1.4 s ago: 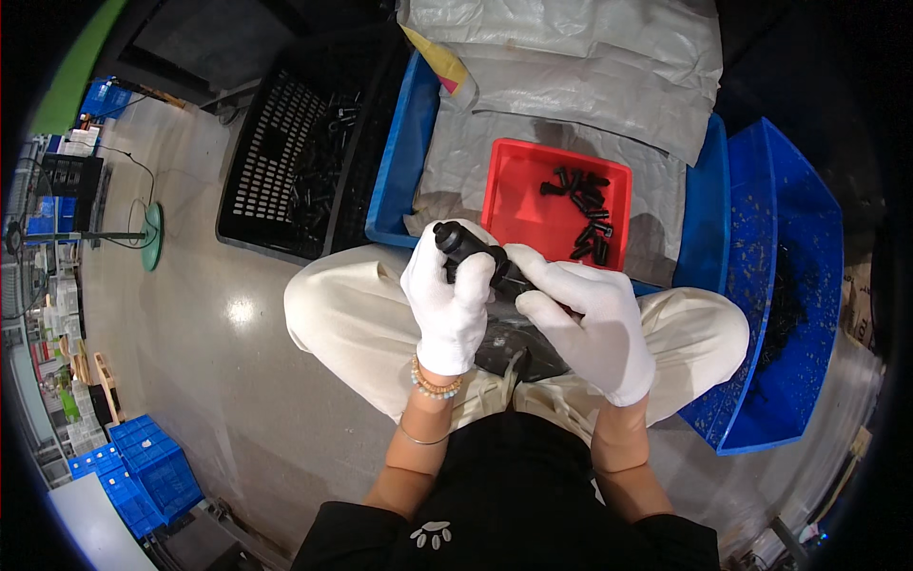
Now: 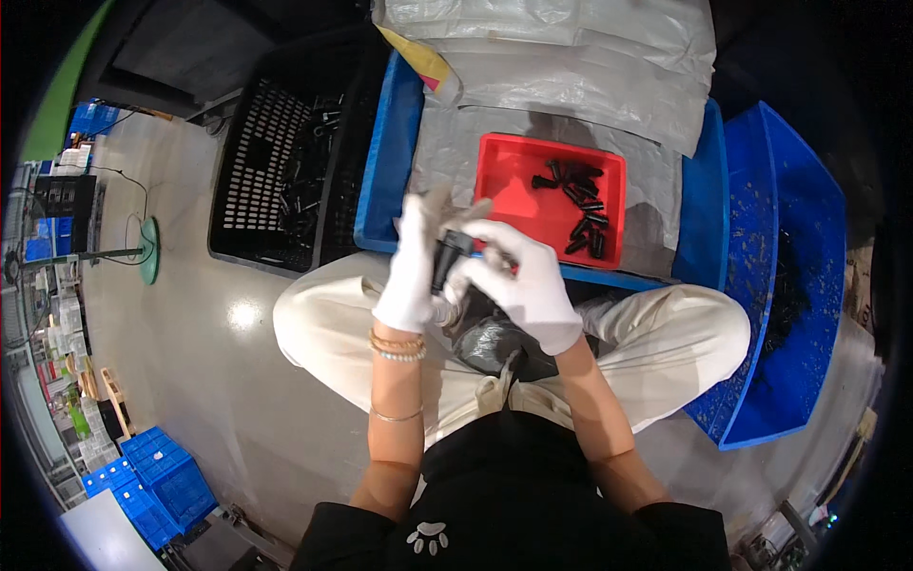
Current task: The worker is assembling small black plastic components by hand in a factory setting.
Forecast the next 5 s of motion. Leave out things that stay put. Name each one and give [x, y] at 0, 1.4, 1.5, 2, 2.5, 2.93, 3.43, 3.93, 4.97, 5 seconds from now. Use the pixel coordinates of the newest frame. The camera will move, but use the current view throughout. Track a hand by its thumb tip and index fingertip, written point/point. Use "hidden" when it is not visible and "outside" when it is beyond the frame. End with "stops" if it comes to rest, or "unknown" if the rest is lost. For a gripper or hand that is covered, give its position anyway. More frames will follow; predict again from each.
red-handled trimming knife: [495, 260] [487, 341] [490, 347] [490, 346] [514, 294] [591, 246] [588, 241] [585, 237] [562, 256] [560, 256]
bunch of black plastic fittings: [449, 261] [422, 302] [424, 306] [428, 304] [427, 296] hidden hidden hidden hidden hidden
bunch of black plastic fittings: hidden hidden hidden hidden hidden hidden hidden [591, 252] [521, 252] [518, 251]
left hand: [410, 194]/[443, 182] [394, 291]/[433, 284] [397, 297]/[429, 288] [409, 289]/[440, 287] [396, 291]/[431, 277] [251, 215]/[267, 209] [486, 334]/[485, 311] [541, 301]/[540, 278] [521, 250]/[519, 263] [521, 250]/[520, 261]
right hand: [478, 262]/[475, 246] [475, 346]/[474, 317] [467, 350]/[468, 315] [474, 350]/[472, 322] [490, 298]/[491, 272] [566, 232]/[565, 232] [571, 250]/[575, 240] [570, 249]/[574, 247] [537, 255]/[526, 251] [535, 256]/[528, 248]

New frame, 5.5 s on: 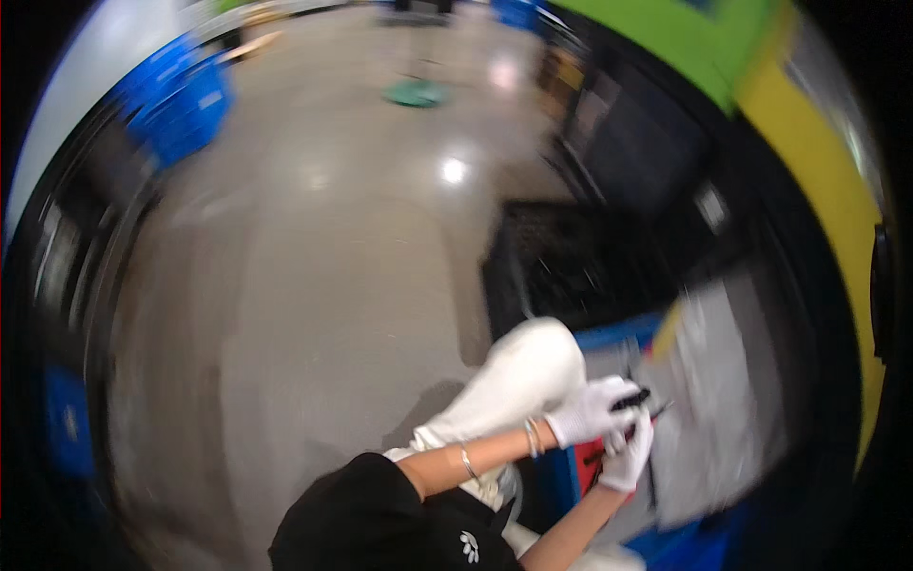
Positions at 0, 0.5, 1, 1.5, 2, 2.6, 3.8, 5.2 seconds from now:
red-handled trimming knife: [649, 420] [633, 334] [680, 415] [698, 426] [699, 428] [708, 422] [689, 428] [695, 418]
bunch of black plastic fittings: [628, 404] [586, 310] [660, 360] [689, 371] [689, 376] [691, 395] [678, 378] [682, 388]
left hand: [637, 415]/[636, 394] [604, 318]/[588, 313] [672, 360]/[666, 349] [700, 377]/[692, 361] [700, 386]/[691, 372] [700, 417]/[697, 395] [687, 387]/[680, 377] [704, 375]/[684, 390]
right hand: [646, 412]/[637, 406] [612, 313]/[605, 329] [676, 411]/[687, 376] [689, 422]/[706, 392] [691, 422]/[701, 395] [705, 414]/[701, 401] [683, 420]/[691, 394] [687, 403]/[675, 414]

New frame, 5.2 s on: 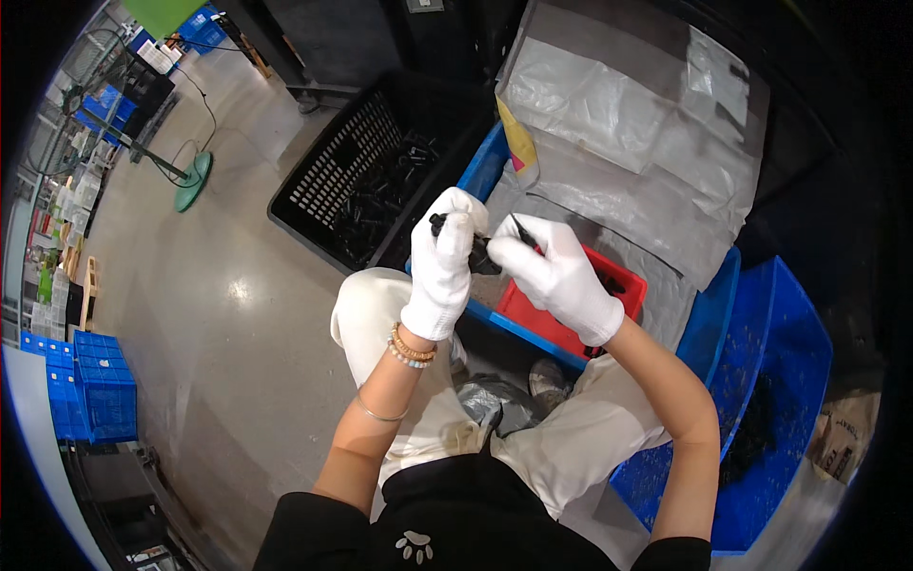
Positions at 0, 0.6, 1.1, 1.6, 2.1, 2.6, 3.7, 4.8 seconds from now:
red-handled trimming knife: [534, 246] [509, 265] [510, 267] [519, 255] [587, 197] [636, 269] [587, 185] [569, 155]
bunch of black plastic fittings: [464, 244] [448, 241] [448, 242] [452, 241] [410, 186] hidden hidden hidden
bunch of black plastic fittings: hidden hidden hidden hidden hidden hidden [573, 186] [522, 178]
left hand: [463, 209]/[483, 232] [456, 210]/[453, 223] [454, 206]/[455, 222] [464, 208]/[461, 225] [389, 156]/[412, 173] [362, 140]/[382, 139] [525, 160]/[542, 170] [521, 160]/[549, 177]
right hand: [494, 248]/[504, 266] [498, 269]/[493, 239] [493, 273]/[487, 238] [502, 255]/[492, 244] [567, 204]/[556, 197] [628, 271]/[633, 268] [556, 191]/[565, 178] [536, 147]/[525, 135]

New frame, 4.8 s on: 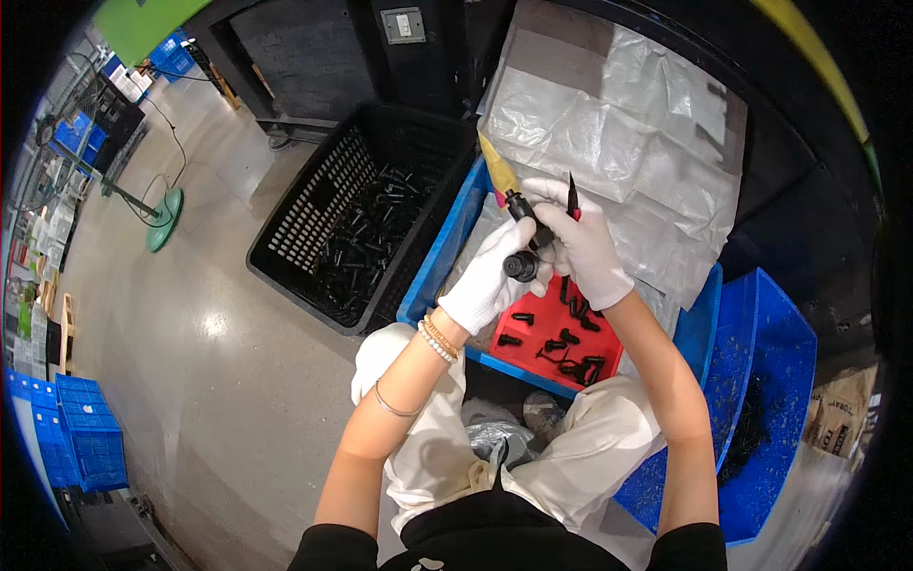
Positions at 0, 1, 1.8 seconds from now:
red-handled trimming knife: [573, 210] [540, 247] [569, 236]
bunch of black plastic fittings: [525, 236] [493, 240] [532, 230]
left hand: [524, 218]/[551, 232] [459, 195]/[511, 212] [509, 211]/[536, 220]
right hand: [541, 204]/[527, 188] [500, 255]/[501, 224] [535, 237]/[523, 211]

